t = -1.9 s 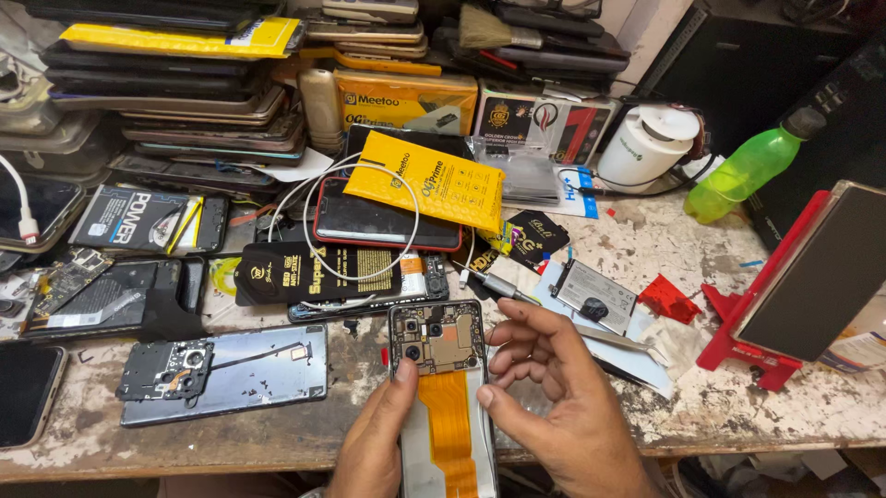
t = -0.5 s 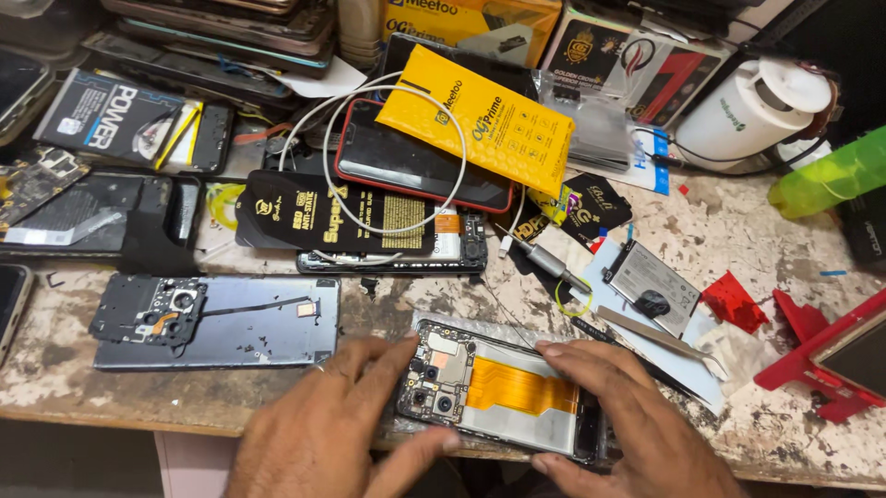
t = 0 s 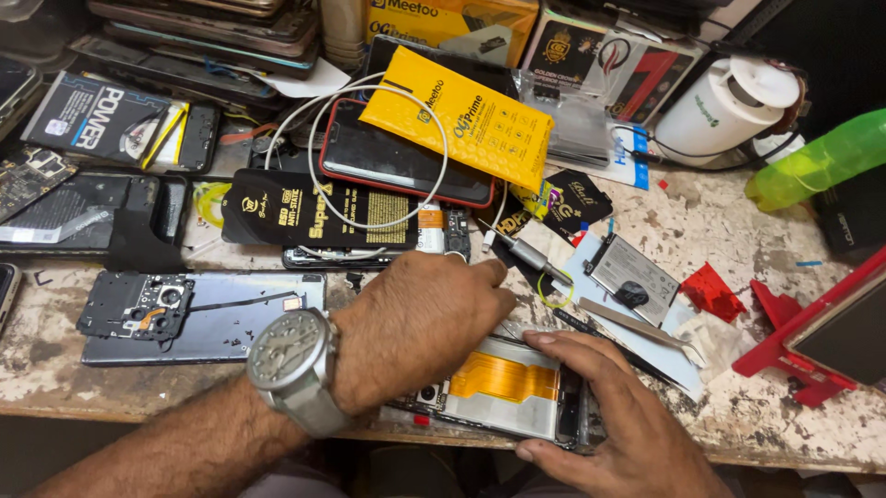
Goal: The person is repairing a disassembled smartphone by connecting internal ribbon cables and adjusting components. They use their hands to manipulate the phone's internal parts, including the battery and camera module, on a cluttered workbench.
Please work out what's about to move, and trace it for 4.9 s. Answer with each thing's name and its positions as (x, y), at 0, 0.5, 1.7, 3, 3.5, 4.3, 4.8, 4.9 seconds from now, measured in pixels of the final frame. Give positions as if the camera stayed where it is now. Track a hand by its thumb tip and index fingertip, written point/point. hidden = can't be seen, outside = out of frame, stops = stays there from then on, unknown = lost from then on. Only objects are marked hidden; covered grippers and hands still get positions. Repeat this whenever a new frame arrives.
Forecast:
opened smartphone with orange ribbon cable: (491, 387) (490, 384) (463, 386) (454, 375) stops
left hand: (462, 329)/(488, 308) (447, 327)/(460, 320) (427, 335)/(421, 322) (400, 366)/(399, 325) (398, 360)/(398, 322) (412, 333)/(411, 309) (411, 329)/(405, 318) (411, 329)/(405, 318)
right hand: (525, 455)/(543, 343) (526, 452)/(540, 342) (451, 344)/(451, 317) (459, 335)/(452, 315) (461, 329)/(459, 316) (457, 333)/(452, 315) (444, 342)/(437, 319) (438, 343)/(430, 316)

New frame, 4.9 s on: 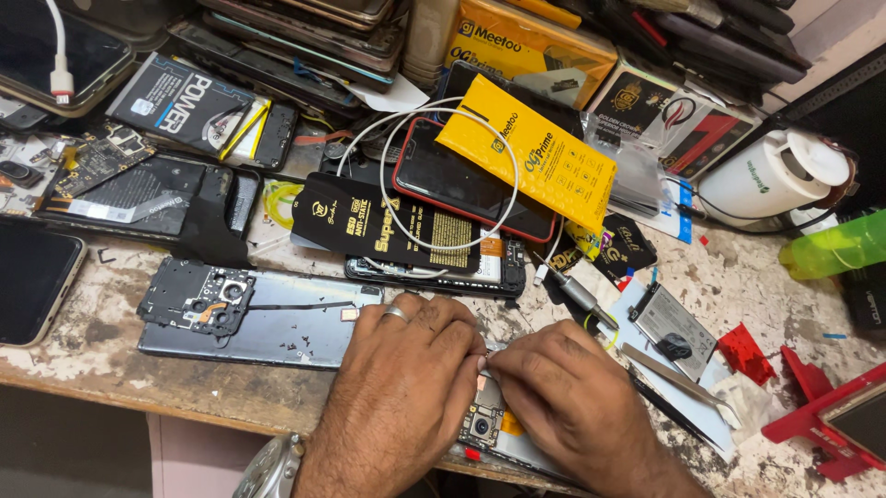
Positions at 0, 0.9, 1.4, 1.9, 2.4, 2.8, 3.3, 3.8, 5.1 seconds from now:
left hand: (476, 366)/(470, 353) (457, 392)/(460, 346) (460, 395)/(459, 354) (461, 398)/(462, 344) (469, 391)/(469, 342) (470, 374)/(476, 346) (472, 374)/(474, 350) (455, 389)/(456, 336) (456, 394)/(459, 347)
right hand: (496, 382)/(495, 355) (503, 372)/(499, 352) (500, 370)/(496, 354) (500, 364)/(502, 353) (501, 362)/(503, 349) (503, 368)/(523, 358) (505, 378)/(503, 358) (510, 370)/(506, 352) (516, 381)/(495, 356)

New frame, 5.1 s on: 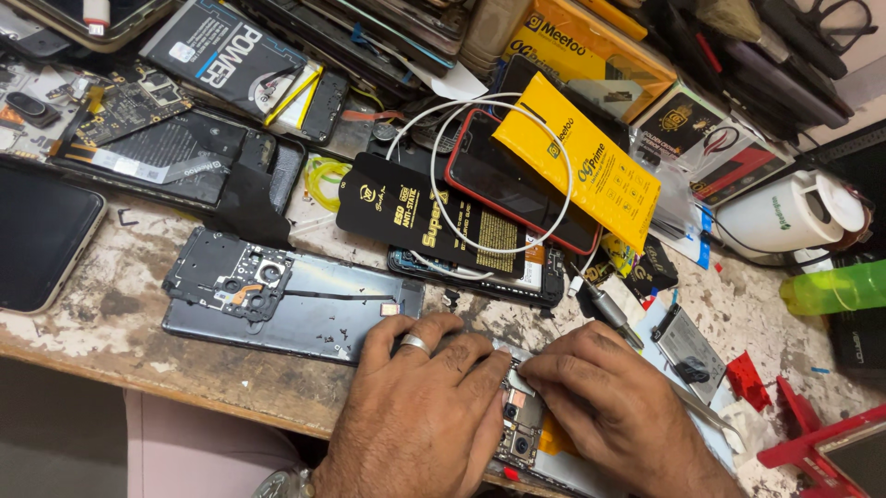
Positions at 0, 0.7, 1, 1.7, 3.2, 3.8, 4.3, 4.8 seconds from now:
opened smartphone with orange ribbon cable: (550, 440) (549, 440) (550, 438) (550, 439) (587, 447) (581, 443) (567, 444) (564, 442)
left hand: (492, 406)/(497, 357) (496, 406)/(495, 357) (499, 407)/(494, 357) (502, 406)/(496, 355) (495, 419)/(525, 374) (491, 419)/(525, 375) (469, 412)/(512, 373) (470, 424)/(528, 384)
right hand: (545, 396)/(529, 369) (540, 391)/(532, 366) (540, 392)/(529, 364) (544, 400)/(528, 367) (619, 428)/(610, 402) (592, 423)/(585, 383) (567, 420)/(565, 392) (564, 419)/(561, 393)

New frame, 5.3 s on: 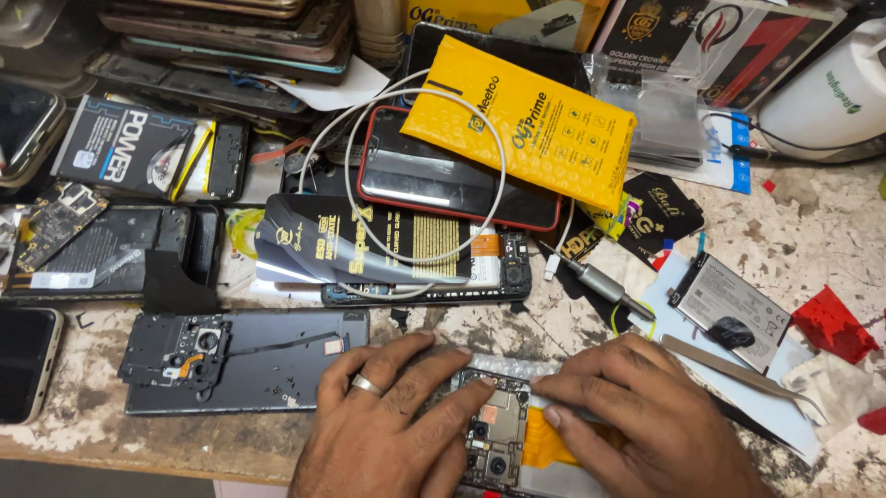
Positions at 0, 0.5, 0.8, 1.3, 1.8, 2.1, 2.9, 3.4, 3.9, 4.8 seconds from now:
opened smartphone with orange ribbon cable: (550, 445) (548, 451) (546, 453) (546, 448) (550, 450) (549, 451) (558, 452) (579, 460) (582, 464) (587, 467)
left hand: (455, 445)/(482, 387) (466, 445)/(486, 386) (471, 451)/(493, 391) (477, 457)/(489, 385) (496, 467)/(495, 389) (501, 478)/(508, 396) (503, 471)/(511, 392) outside/(507, 391) (556, 481)/(522, 413) (530, 426)/(518, 411)
right hand: (549, 419)/(541, 391) (546, 409)/(549, 389) (545, 412)/(547, 391) (548, 410)/(546, 391) (546, 411)/(549, 393) (547, 411)/(551, 393) (577, 422)/(576, 395) (684, 450)/(678, 403) (662, 441)/(651, 398) (669, 433)/(656, 411)

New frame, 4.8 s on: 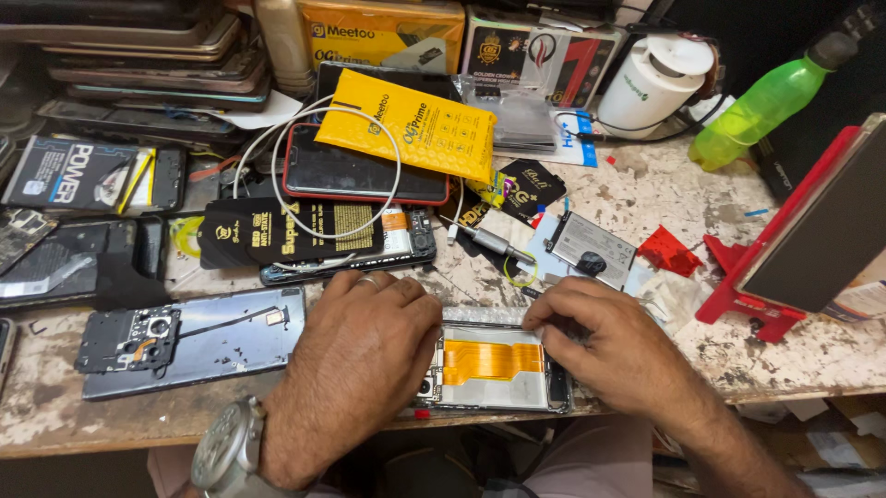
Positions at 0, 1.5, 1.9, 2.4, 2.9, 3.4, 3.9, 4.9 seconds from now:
opened smartphone with orange ribbon cable: (485, 368) (493, 354) (483, 330) (405, 346) (389, 372) stops
left hand: (431, 336)/(422, 328) (356, 406)/(354, 377) (379, 386)/(293, 290) (372, 326)/(432, 301) (365, 313)/(439, 365) (367, 313)/(436, 364) (366, 310)/(435, 366) (359, 313)/(435, 370)
right hand: (545, 334)/(537, 324) (541, 418)/(536, 299) (546, 405)/(545, 297) (458, 413)/(452, 376) (481, 356)/(457, 329) (479, 349)/(447, 320) (486, 360)/(446, 333) (497, 353)/(465, 327)

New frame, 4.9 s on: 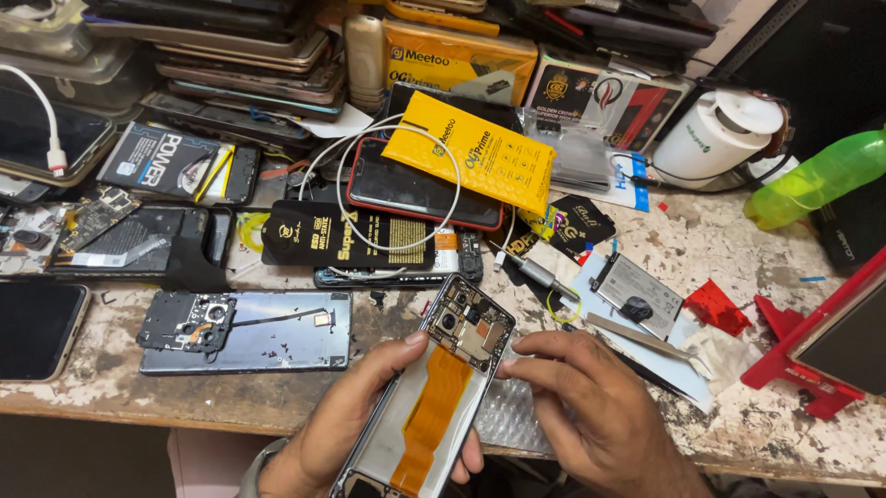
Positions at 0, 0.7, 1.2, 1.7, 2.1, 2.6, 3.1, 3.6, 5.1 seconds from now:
opened smartphone with orange ribbon cable: (431, 398) (438, 407) (444, 411) (443, 421) (441, 422) (440, 416) (444, 418) (449, 429) (450, 432)
left hand: (411, 336)/(477, 403) (424, 350)/(480, 415) (438, 353)/(485, 421) (449, 366)/(485, 403) (439, 357)/(480, 406) (435, 355)/(481, 416) (439, 352)/(486, 411) (456, 366)/(484, 415) (455, 366)/(483, 415)
right hand: (540, 395)/(513, 365) (536, 405)/(512, 377) (526, 414)/(500, 388) (527, 421)/(497, 393) (534, 419)/(505, 391) (533, 428)/(501, 396) (524, 433)/(498, 401) (513, 460)/(488, 431) (510, 426)/(500, 404)

